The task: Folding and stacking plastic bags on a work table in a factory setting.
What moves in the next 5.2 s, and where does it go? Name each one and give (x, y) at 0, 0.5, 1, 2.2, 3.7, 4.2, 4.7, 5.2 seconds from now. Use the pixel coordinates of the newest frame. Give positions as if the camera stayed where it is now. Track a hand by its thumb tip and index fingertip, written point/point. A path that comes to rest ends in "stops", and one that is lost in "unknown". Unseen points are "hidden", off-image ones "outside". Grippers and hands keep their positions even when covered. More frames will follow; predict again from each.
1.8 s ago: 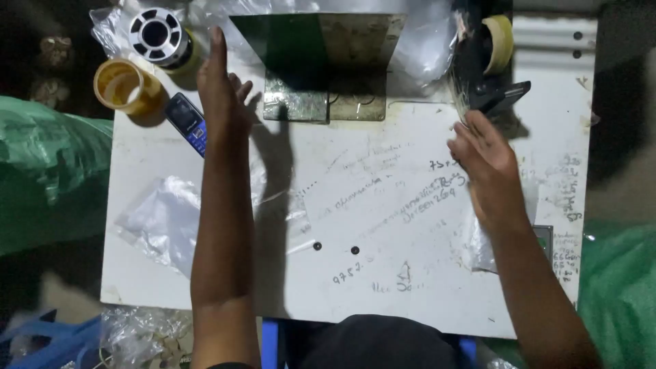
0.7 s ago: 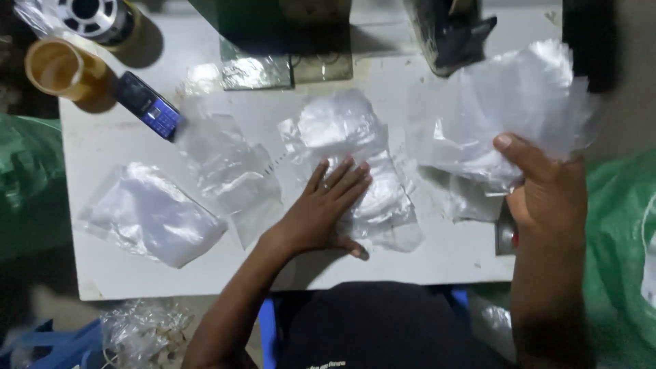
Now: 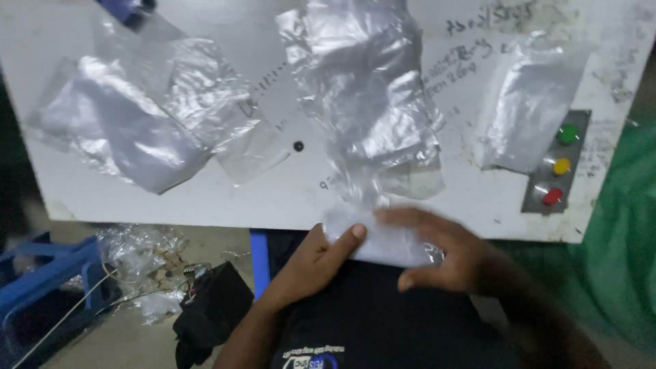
bundle of clear plastic bags: (381, 242) (360, 210) (362, 214) (410, 177) (377, 196) (395, 182) (488, 196) (488, 196)
bundle of clear plastic bags: (364, 92) (364, 92) (364, 92) (364, 92) (364, 92) (364, 92) (364, 92) (372, 72)
single clear plastic bag: hidden hidden hidden (170, 158) (325, 167) hidden hidden hidden
crumpled clear plastic bag: (359, 184) (359, 184) (359, 184) (359, 184) (359, 184) (359, 184) (335, 198) (398, 191)
left hand: (360, 227)/(371, 234) (355, 208)/(352, 213) (354, 210)/(349, 169) (160, 159)/(146, 159) (351, 172)/(342, 176) (452, 246)/(442, 238) (315, 214)/(308, 214) (372, 69)/(307, 30)
right hand: (400, 286)/(383, 217) (382, 250)/(396, 173) (373, 229)/(374, 184) (404, 189)/(423, 158) (356, 201)/(350, 194) (413, 236)/(407, 233) (434, 220)/(450, 174) (413, 168)/(403, 160)

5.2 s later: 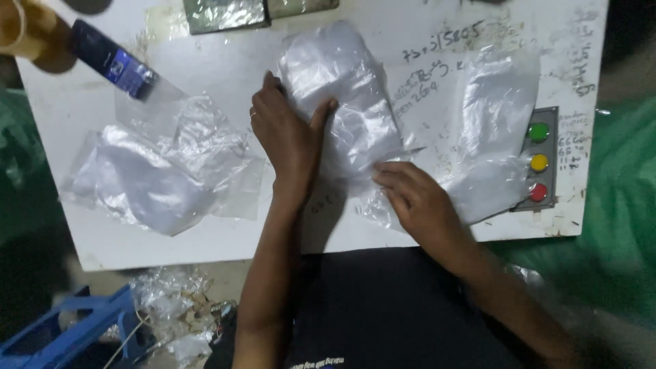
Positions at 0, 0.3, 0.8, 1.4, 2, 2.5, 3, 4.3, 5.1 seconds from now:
bundle of clear plastic bags: (338, 103) (329, 99) (382, 257) (370, 283) (368, 248) (324, 206) (375, 183) (346, 196) (331, 145)
crumpled clear plastic bag: (374, 205) (392, 195) (452, 145) (347, 196) hidden hidden hidden hidden hidden
single clear plastic bag: (234, 190) (234, 190) (234, 190) (234, 190) (234, 190) (234, 190) (242, 179) (276, 165) hidden
left hand: (335, 101)/(272, 78) (321, 92)/(301, 80) (348, 294)/(349, 300) (337, 302)/(318, 293) (331, 249)/(306, 277) (312, 210)/(319, 204) (235, 180)/(232, 187) (346, 190)/(338, 196) (345, 170)/(347, 141)
right hand: (382, 183)/(372, 177) (387, 206)/(384, 191) (453, 152)/(468, 136) (365, 243)/(355, 234) (376, 286)/(383, 194) (332, 246)/(332, 198) (355, 199)/(359, 181) (350, 193)/(351, 165) (386, 155)/(383, 143)

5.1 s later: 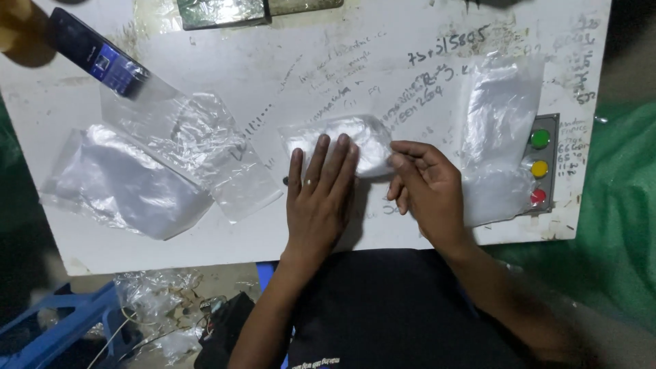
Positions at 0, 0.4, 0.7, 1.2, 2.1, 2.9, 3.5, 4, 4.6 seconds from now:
bundle of clear plastic bags: (338, 147) (326, 137) (333, 156) (338, 160) (340, 188) (357, 218) (352, 218) stops
left hand: (356, 174)/(360, 145) (331, 157)/(329, 127) (328, 160)/(314, 150) (358, 189)/(353, 188) (345, 199)/(329, 188) (347, 207)/(349, 198) (342, 214)/(335, 187) (335, 211)/(331, 207) (336, 198)/(329, 196)
right hand: (397, 159)/(394, 146) (370, 150)/(370, 134) (370, 134)/(361, 118) (402, 131)/(397, 116) (361, 178)/(349, 170) (365, 206)/(354, 164) (361, 215)/(358, 169) (355, 211)/(354, 196) (352, 194)/(356, 182)

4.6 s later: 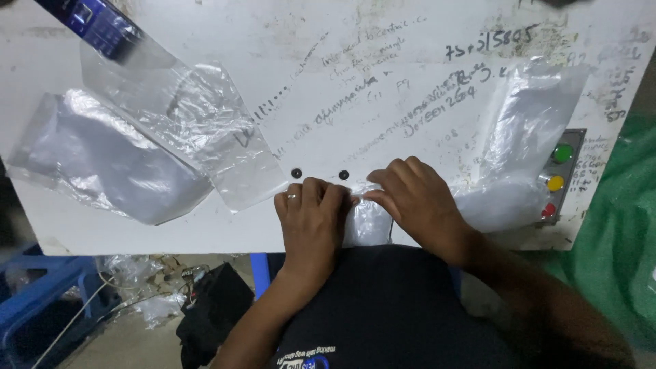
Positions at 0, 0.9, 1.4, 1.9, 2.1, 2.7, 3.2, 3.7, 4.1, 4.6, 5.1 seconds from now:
bundle of clear plastic bags: (499, 205) (499, 205) (499, 205) (499, 205) (478, 207) (387, 180) (376, 210) (377, 208) (373, 188) (392, 172) (393, 206)
bundle of clear plastic bags: (364, 217) (376, 188) (430, 206) hidden hidden hidden hidden hidden hidden hidden hidden
left hand: (349, 198)/(342, 196) (390, 223)/(383, 234) (420, 224)/(414, 223) (445, 209)/(442, 201) (437, 208)/(432, 196) (375, 167)/(380, 141) (373, 203)/(363, 169) (365, 201)/(362, 195) (385, 185)/(373, 174) (384, 168)/(368, 132) (377, 187)/(375, 180)
right hand: (367, 195)/(371, 181) outside/(586, 10) (425, 207)/(438, 190) unknown

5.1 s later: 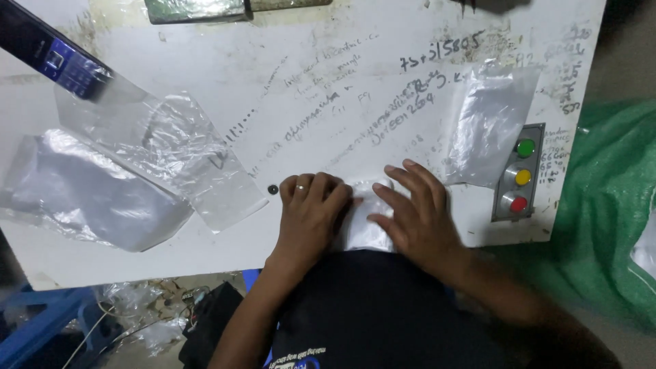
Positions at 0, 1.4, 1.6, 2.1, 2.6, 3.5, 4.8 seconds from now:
bundle of clear plastic bags: (364, 217) (419, 260) (417, 305) (443, 291) outside hidden hidden
bundle of clear plastic bags: hidden hidden hidden hidden hidden outside (366, 263)
stack of clear plastic bags: hidden hidden hidden hidden hidden outside (318, 122)
left hand: (350, 200)/(348, 194) (350, 221)/(338, 226) (346, 210)/(342, 226) (390, 212)/(383, 220) (380, 180)/(381, 171) outside (343, 262)/(311, 293)
right hand: (371, 223)/(372, 204) (496, 34)/(512, 19) outside (419, 172)/(427, 189) (538, 209)/(553, 215) outside (391, 284)/(379, 233)

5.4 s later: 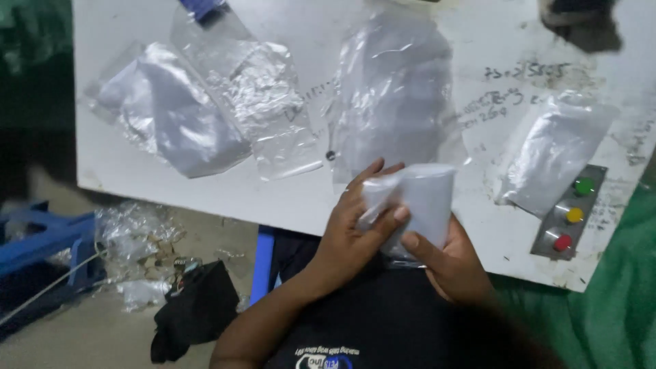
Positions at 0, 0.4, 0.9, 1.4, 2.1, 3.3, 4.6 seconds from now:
bundle of clear plastic bags: (415, 210) (389, 205) (489, 180) (503, 189) (463, 192) (313, 193) (381, 214)
single clear plastic bag: hidden hidden hidden (209, 129) (229, 142) (265, 187) (338, 163)
left hand: (399, 210)/(393, 171) (373, 203)/(382, 200) (299, 278)/(323, 259) (203, 141)/(201, 148) (239, 156)/(239, 154) (240, 198)/(238, 191) (361, 185)/(356, 188)
right hand: (411, 231)/(412, 185) (378, 236)/(390, 213) (458, 203)/(460, 183) (470, 203)/(498, 164) (435, 196)/(463, 164) (309, 199)/(326, 207) (374, 212)/(371, 175)

